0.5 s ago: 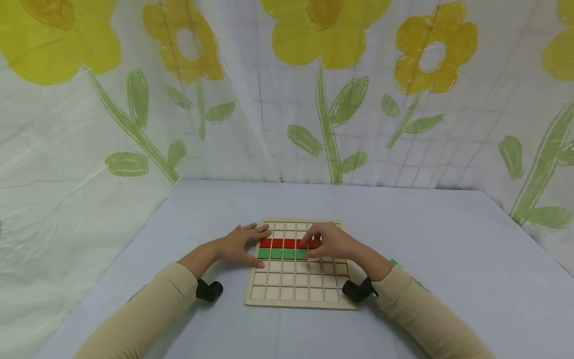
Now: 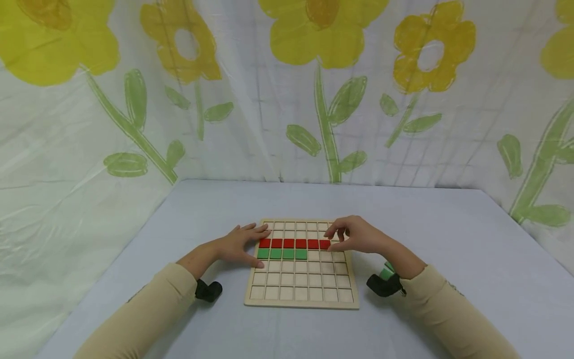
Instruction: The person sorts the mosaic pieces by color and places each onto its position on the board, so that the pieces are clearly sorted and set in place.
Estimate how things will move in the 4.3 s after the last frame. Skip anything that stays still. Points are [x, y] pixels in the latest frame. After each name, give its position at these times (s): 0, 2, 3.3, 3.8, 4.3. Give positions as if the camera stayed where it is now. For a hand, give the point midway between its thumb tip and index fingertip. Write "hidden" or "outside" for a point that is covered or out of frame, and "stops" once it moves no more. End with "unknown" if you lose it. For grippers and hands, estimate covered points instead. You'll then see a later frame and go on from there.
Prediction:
green square mosaic tile: [389, 265] [393, 265] [390, 260] [386, 256] [375, 241]
right hand: [323, 245] [389, 265] [388, 262] [385, 257] [373, 244]

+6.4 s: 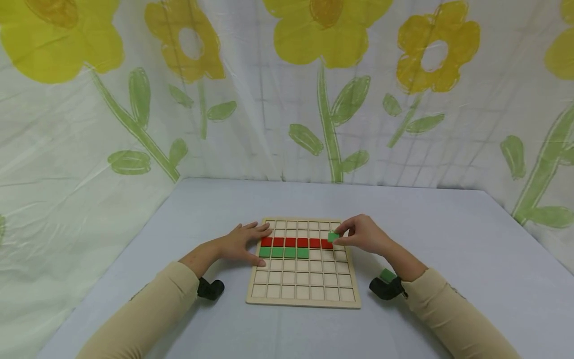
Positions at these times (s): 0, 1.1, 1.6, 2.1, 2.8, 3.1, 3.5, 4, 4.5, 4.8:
green square mosaic tile: [333, 237] [316, 247] [315, 251] stops
right hand: [330, 240] [313, 250] [312, 254] [311, 254] [312, 255] [312, 254] [326, 246] [351, 248] [369, 255] [375, 261]

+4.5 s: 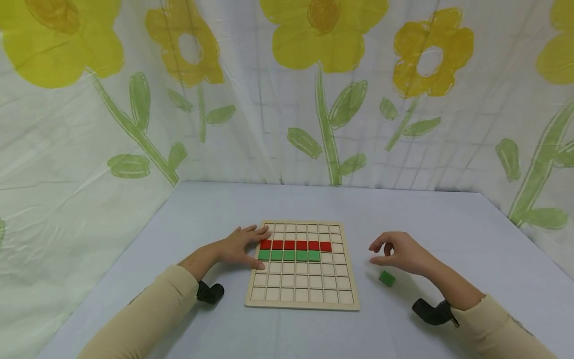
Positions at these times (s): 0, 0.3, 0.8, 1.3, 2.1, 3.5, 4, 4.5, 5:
green square mosaic tile: [387, 278] [387, 278] [387, 278] [387, 278] [387, 283] [377, 267] [367, 264] [361, 259] [348, 254]
right hand: [368, 257] [374, 263] [380, 273] [385, 277] [388, 283] [376, 269] [368, 267] [362, 261] [348, 257]

